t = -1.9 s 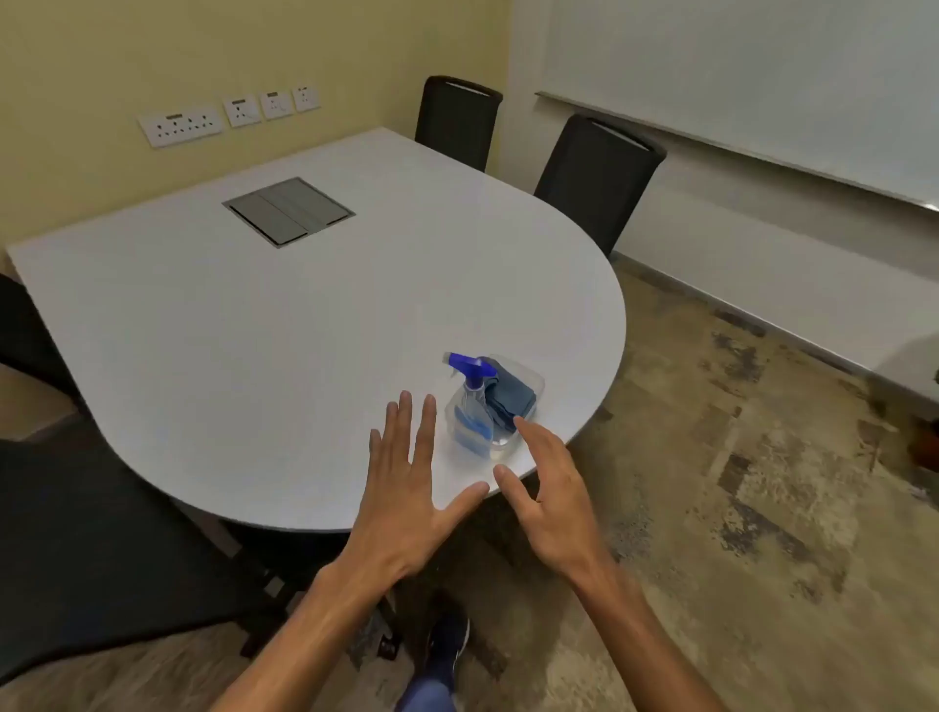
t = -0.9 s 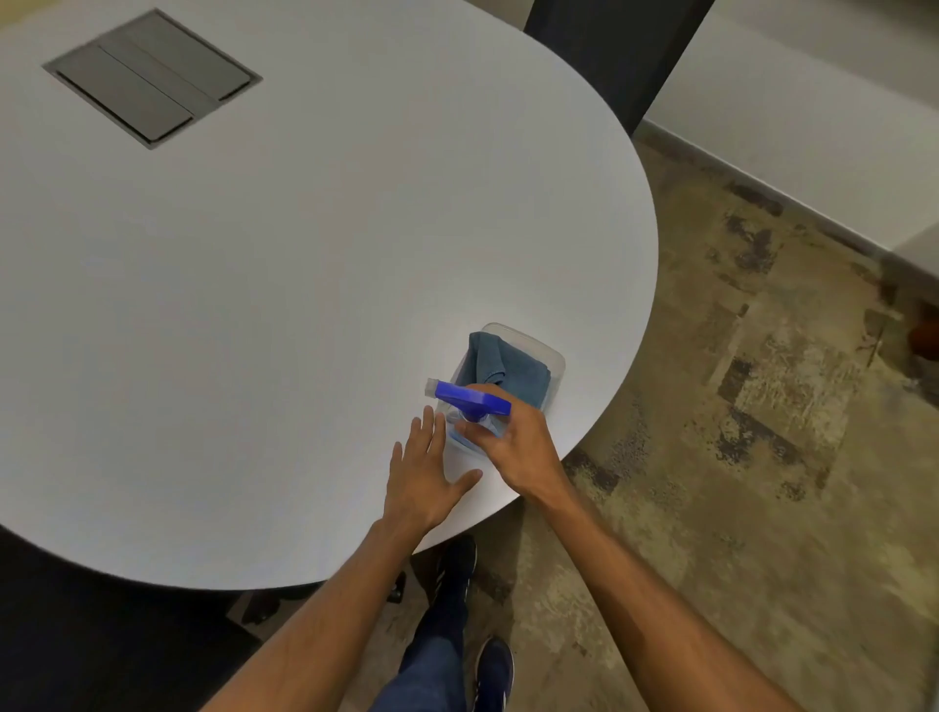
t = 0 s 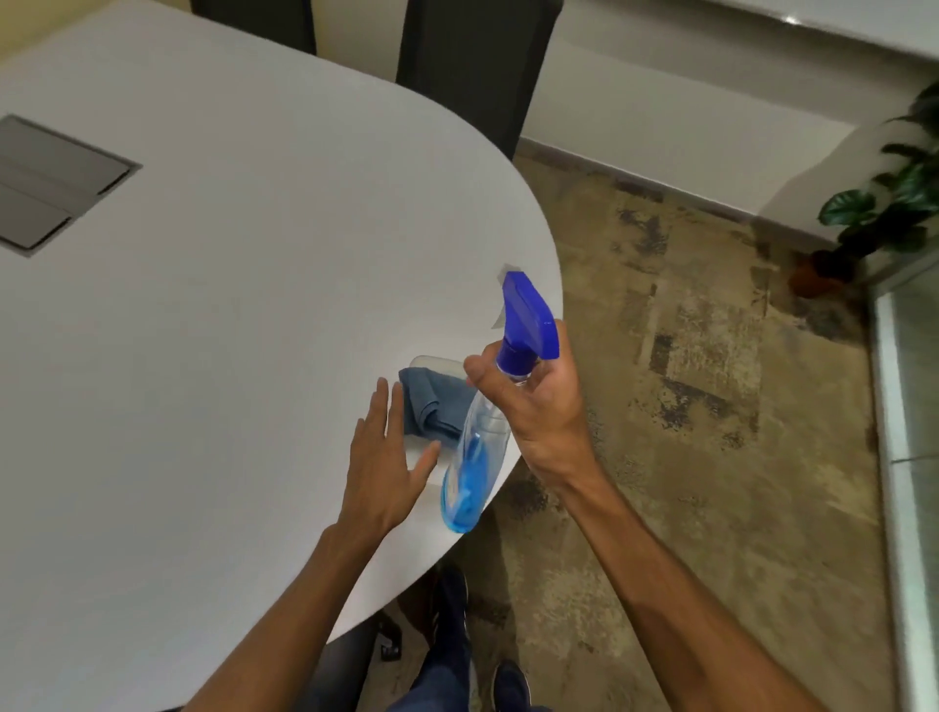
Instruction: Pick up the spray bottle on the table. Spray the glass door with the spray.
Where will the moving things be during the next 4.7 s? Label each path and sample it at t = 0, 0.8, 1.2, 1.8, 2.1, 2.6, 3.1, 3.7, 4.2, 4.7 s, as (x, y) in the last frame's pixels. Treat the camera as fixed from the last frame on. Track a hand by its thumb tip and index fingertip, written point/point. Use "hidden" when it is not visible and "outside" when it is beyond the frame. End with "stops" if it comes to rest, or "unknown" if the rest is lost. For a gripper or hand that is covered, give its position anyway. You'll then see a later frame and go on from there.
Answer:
clear spray bottle with blue trigger head: (493, 408) (886, 684) hidden hidden hidden hidden hidden hidden hidden hidden
left hand: (441, 437)/(397, 382) (678, 521)/(670, 411) outside unknown
right hand: (469, 366)/(506, 325) (824, 547)/(825, 530) outside unknown

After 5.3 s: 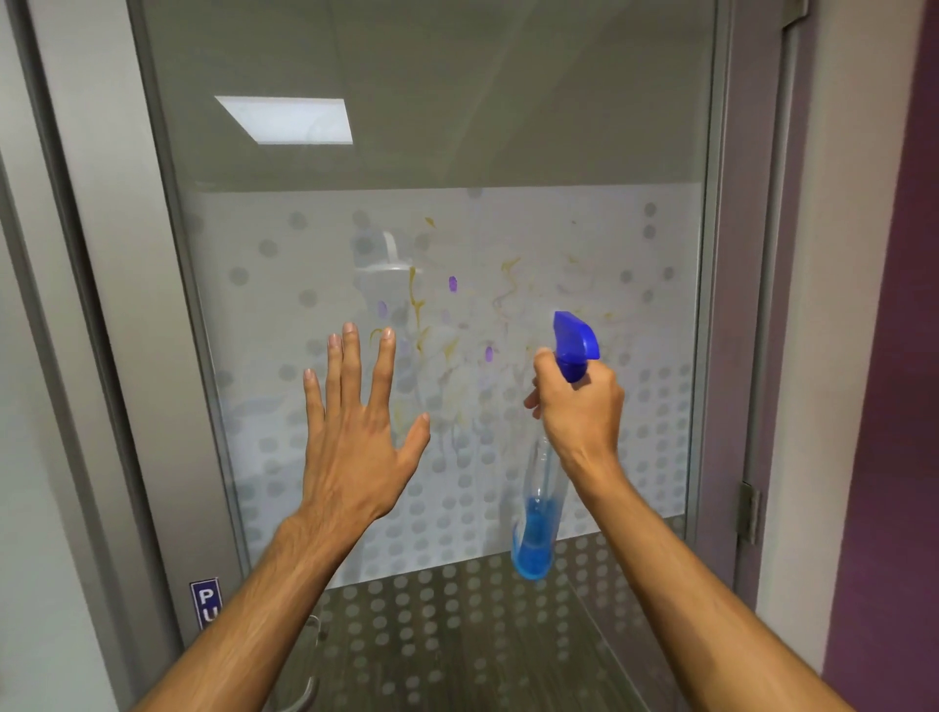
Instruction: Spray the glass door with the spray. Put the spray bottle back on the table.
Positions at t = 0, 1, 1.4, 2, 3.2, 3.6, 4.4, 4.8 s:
clear spray bottle with blue trigger head: (553, 448) (538, 513) (634, 491) (606, 588) hidden hidden hidden hidden
left hand: (424, 415)/(380, 334) (426, 435)/(383, 358) (483, 437)/(445, 360) (472, 526)/(421, 440) unknown
right hand: (545, 355)/(544, 380) (527, 421)/(528, 443) (635, 404)/(632, 427) (571, 498)/(572, 499) unknown

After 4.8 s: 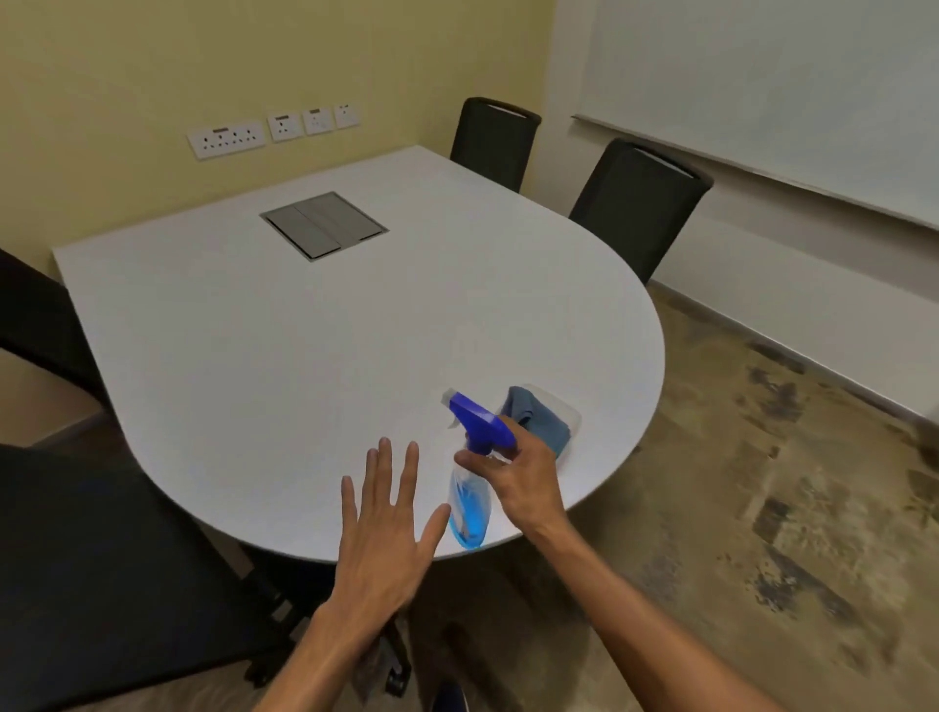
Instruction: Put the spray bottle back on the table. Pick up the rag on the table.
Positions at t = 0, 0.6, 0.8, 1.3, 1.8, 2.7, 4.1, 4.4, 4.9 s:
clear spray bottle with blue trigger head: (472, 473) (441, 438) (441, 437) (442, 439) (442, 439) (442, 439) hidden hidden hidden
blue cloth rag: (537, 420) (537, 420) (537, 420) (537, 420) (537, 420) (534, 404) outside hidden hidden
left hand: (444, 505)/(407, 441) (419, 460)/(389, 419) (424, 461)/(393, 422) (456, 469)/(418, 439) (534, 478)/(513, 440) (530, 462)/(509, 435) outside unknown
right hand: (461, 456)/(478, 431) (426, 424)/(435, 404) (425, 424)/(435, 403) (467, 433)/(470, 402) (536, 406)/(536, 388) (542, 404)/(536, 387) outside unknown

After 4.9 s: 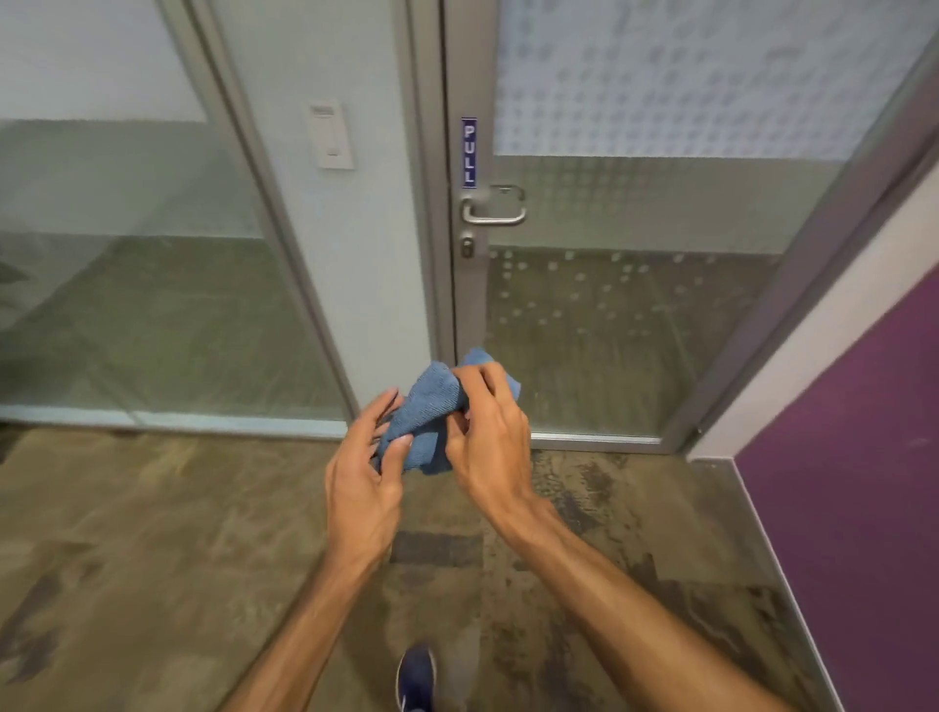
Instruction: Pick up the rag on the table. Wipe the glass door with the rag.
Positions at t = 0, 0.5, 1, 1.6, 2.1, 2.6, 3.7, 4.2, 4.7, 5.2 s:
blue cloth rag: (440, 411) (556, 279) (629, 209) (663, 172) (637, 169) (647, 129) (734, 120) (754, 170) (779, 110) (806, 32)
left hand: (403, 437)/(395, 393) (515, 297)/(527, 269) (586, 224)/(608, 192) (628, 197)/(629, 148) (598, 128)/(590, 82) (581, 121)/(574, 86) (657, 145)/(666, 95) (689, 182)/(708, 132) (701, 136)/(705, 92) (717, 66)/(718, 15)
right hand: (458, 412)/(450, 382) (552, 290)/(570, 244) (625, 211)/(636, 184) (645, 190)/(656, 160) (611, 175)/(632, 149) (601, 147)/(639, 94) (688, 143)/(730, 98) (712, 188)/(744, 150) (731, 120)/(759, 86) (751, 43)/outside

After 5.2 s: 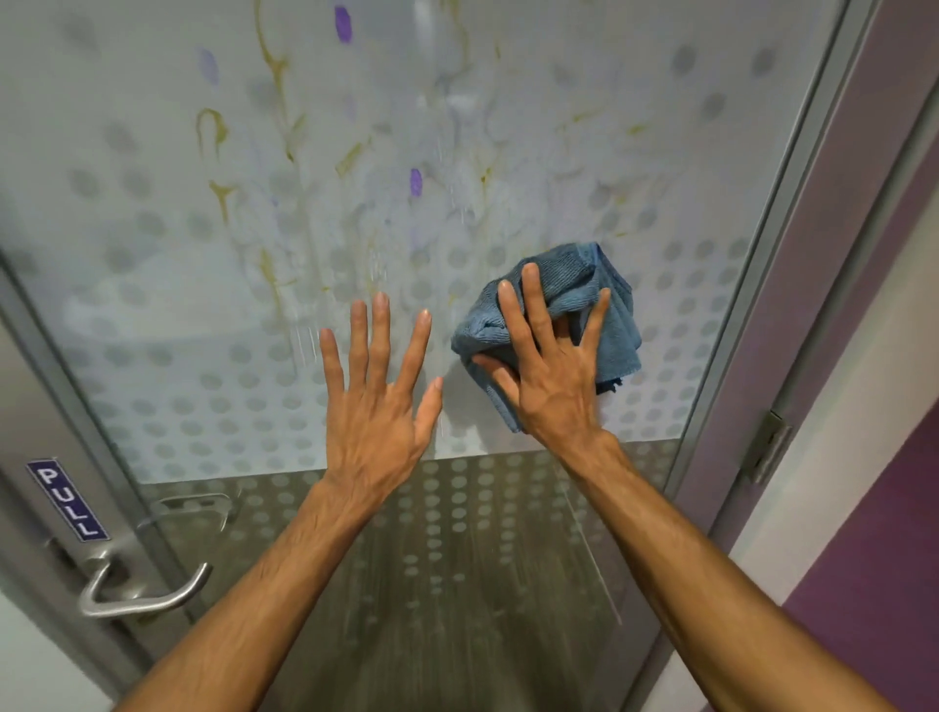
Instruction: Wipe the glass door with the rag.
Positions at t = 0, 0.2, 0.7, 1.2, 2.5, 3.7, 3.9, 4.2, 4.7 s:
blue cloth rag: (552, 330) (544, 294) (422, 284) (313, 316) (364, 311) (509, 360) (561, 260) (610, 211) (622, 261)
left hand: (436, 373)/(413, 311) (396, 333)/(366, 264) (221, 268)/(147, 187) (144, 240)/(82, 159) (170, 204)/(98, 114) (413, 290)/(372, 222) (452, 274)/(411, 201) (484, 252)/(448, 175) (513, 222)/(483, 135)
right hand: (479, 342)/(512, 280) (477, 298)/(526, 230) (352, 299)/(384, 236) (237, 346)/(237, 285) (305, 342)/(299, 289) (462, 379)/(471, 337) (510, 278)/(530, 220) (555, 227)/(602, 169) (561, 269)/(618, 204)

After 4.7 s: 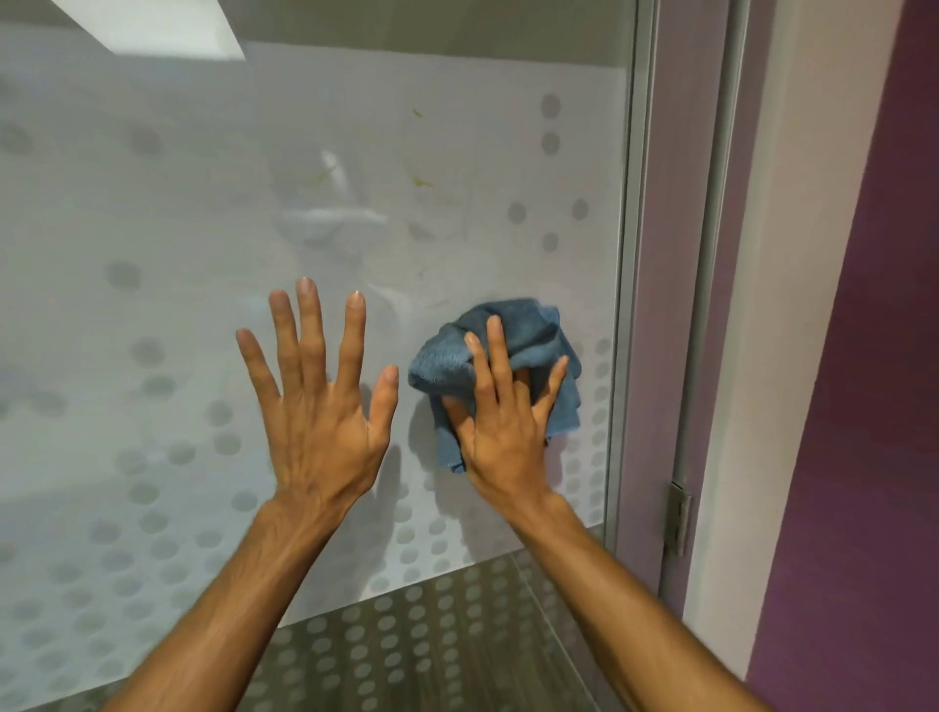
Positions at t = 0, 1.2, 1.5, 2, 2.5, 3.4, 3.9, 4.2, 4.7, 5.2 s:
blue cloth rag: (497, 379) (422, 251) (422, 106) (178, 129) (190, 10) (205, 144) (64, 235) (146, 470) (103, 289) (148, 643)
left hand: (387, 361)/(346, 292) (232, 336)/(161, 257) (190, 328)/(120, 243) (42, 307)/outside (11, 299)/outside outside outside outside outside outside
right hand: (445, 391)/(483, 331) (380, 275)/(389, 197) (354, 100)/(410, 17) (103, 180)/(100, 70) (99, 12)/outside (145, 156)/(152, 54) (28, 280)/outside (118, 510)/(61, 477) (68, 330)/(17, 267) (159, 680)/(59, 700)

